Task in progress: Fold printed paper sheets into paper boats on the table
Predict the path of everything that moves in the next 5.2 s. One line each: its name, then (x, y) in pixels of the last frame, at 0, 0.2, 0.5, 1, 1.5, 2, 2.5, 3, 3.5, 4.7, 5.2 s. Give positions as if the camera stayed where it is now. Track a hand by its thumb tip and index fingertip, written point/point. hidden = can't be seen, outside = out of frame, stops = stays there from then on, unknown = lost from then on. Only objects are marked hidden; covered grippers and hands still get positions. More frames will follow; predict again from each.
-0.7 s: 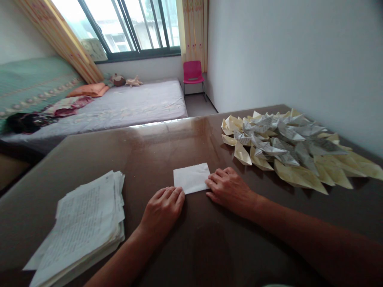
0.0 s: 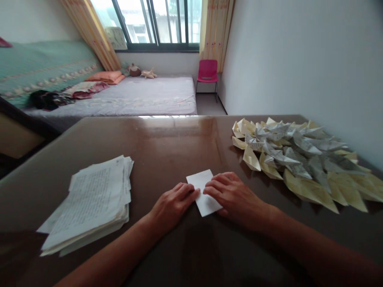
folded white paper sheet: (204, 192) (205, 195) (205, 187) (202, 186) (203, 185) (203, 185) (202, 185) (203, 185) (205, 186) (205, 185) (200, 179)
left hand: (194, 199)/(201, 192) (194, 202)/(201, 197) (185, 206)/(195, 204) (184, 205)/(193, 201) (189, 200)/(197, 188) (203, 226)/(206, 194) (202, 225)/(206, 193) (194, 210)/(196, 197) (192, 201)/(193, 177) (187, 187)/(188, 187) (195, 194)/(197, 192)
right hand: (212, 205)/(204, 195) (216, 203)/(211, 205) (211, 187)/(219, 193) (209, 179)/(215, 182) (209, 179)/(216, 182) (209, 179)/(217, 182) (215, 201)/(203, 190) (228, 204)/(216, 192) (213, 188)/(208, 166) (213, 176)/(212, 164) (211, 188)/(211, 166)

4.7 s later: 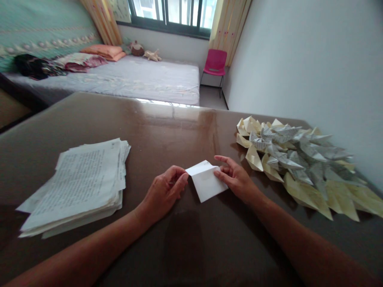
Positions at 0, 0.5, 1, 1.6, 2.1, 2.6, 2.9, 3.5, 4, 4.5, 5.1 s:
folded white paper sheet: (206, 180) (202, 173) (200, 174) (199, 174) (200, 173) (202, 172) (202, 171) (199, 170) (199, 181) (202, 179) (202, 178)
left hand: (187, 180)/(188, 180) (195, 188)/(196, 185) (192, 195)/(198, 190) (190, 195)/(195, 190) (192, 196)/(200, 189) (191, 195)/(201, 186) (191, 195)/(202, 187) (186, 186)/(196, 181) (199, 203)/(204, 200) (195, 185)/(191, 185) (195, 185)/(191, 185)
right hand: (216, 172)/(214, 160) (213, 183)/(215, 161) (211, 191)/(209, 192) (209, 182)/(217, 186) (209, 181)/(216, 184) (214, 197)/(207, 188) (221, 192)/(218, 192) (217, 173)/(212, 172) (210, 191)/(206, 189) (211, 190)/(207, 191) (214, 193)/(202, 193)

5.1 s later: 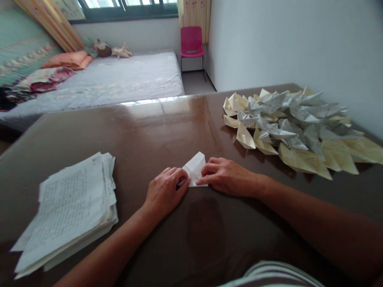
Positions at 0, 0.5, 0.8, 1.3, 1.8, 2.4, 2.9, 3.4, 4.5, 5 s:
folded white paper sheet: (194, 171) (194, 170) (193, 171) (193, 172) (185, 175) (191, 184) (192, 184) (189, 175) (191, 170) (191, 169)
left hand: (188, 180)/(184, 181) (192, 193)/(198, 184) (181, 196)/(191, 183) (171, 192)/(180, 183) (176, 178)/(183, 165) (181, 187)/(185, 173) (178, 185)/(189, 176) (186, 190)/(186, 170) (184, 184)/(185, 182) (188, 181)/(188, 177)
right hand: (208, 184)/(197, 186) (207, 188)/(197, 186) (211, 193)/(200, 186) (214, 196)/(210, 192) (201, 183)/(189, 175) (204, 176)/(199, 175) (202, 184)/(193, 178) (202, 179)/(196, 169) (202, 175)/(200, 174) (202, 173)/(202, 171)

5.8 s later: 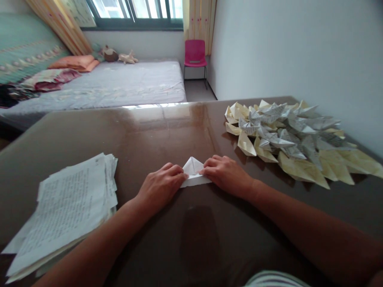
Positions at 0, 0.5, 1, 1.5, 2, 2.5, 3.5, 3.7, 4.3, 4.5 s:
left hand: (184, 180)/(188, 179) (181, 171)/(181, 170) (178, 170)/(182, 162) (185, 201)/(190, 186) (180, 197)/(178, 186) (205, 200)/(203, 176) (196, 195)/(188, 175) (189, 191)/(182, 175) (180, 181)/(173, 187) (183, 180)/(181, 175)
right hand: (205, 175)/(202, 176) (207, 167)/(208, 168) (207, 169)/(208, 168) (206, 169)/(208, 168) (207, 169)/(208, 168) (207, 169)/(209, 168) (215, 183)/(211, 180) (216, 184)/(212, 183) (200, 175)/(203, 165) (201, 176)/(202, 167)

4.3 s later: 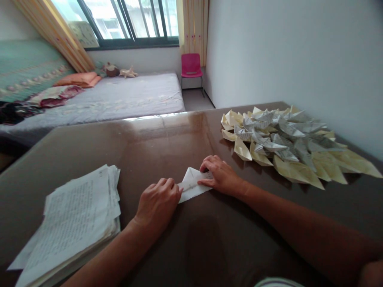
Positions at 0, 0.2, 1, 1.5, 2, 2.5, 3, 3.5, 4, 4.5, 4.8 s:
folded white paper sheet: (194, 184) (194, 187) (190, 170) (193, 173) (194, 172) (194, 172) (194, 170) (195, 171) (195, 171) (196, 173) (197, 179)
left hand: (181, 189)/(175, 195) (183, 188)/(182, 183) (184, 178)/(174, 160) (185, 186)/(189, 185) (183, 172)/(184, 172) (182, 173)/(184, 171) (189, 185)/(199, 176) (187, 188)/(195, 177) (185, 185)/(190, 177) (183, 181)/(189, 172) (195, 185)/(197, 176)
right hand: (200, 182)/(203, 172) (201, 183)/(202, 174) (202, 174)/(202, 174) (206, 180)/(203, 181) (207, 171)/(208, 170) (207, 170)/(208, 169) (206, 171)/(207, 170) (214, 185)/(205, 174) (209, 170)/(211, 166) (208, 176)/(210, 172) (203, 179)/(202, 181)

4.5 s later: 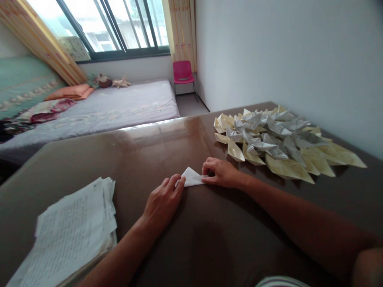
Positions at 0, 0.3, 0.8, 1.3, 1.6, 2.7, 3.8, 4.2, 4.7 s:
folded white paper sheet: (191, 179) (193, 185) (188, 187) (188, 187) (187, 187) (183, 195) (184, 180) (192, 190) (193, 186)
left hand: (179, 188)/(184, 179) (191, 191)/(192, 181) (189, 198)/(191, 194) (189, 195)/(192, 188) (190, 194)/(193, 188) (190, 192)/(183, 185) (191, 193)/(195, 186) (181, 196)/(190, 200) (192, 193)/(187, 194)
right hand: (204, 180)/(205, 176) (198, 184)/(198, 186) (201, 194)/(200, 180) (200, 188)/(197, 185) (201, 189)/(196, 189) (197, 183)/(195, 182) (194, 192)/(195, 183) (204, 167)/(202, 165) (199, 173)/(200, 174)

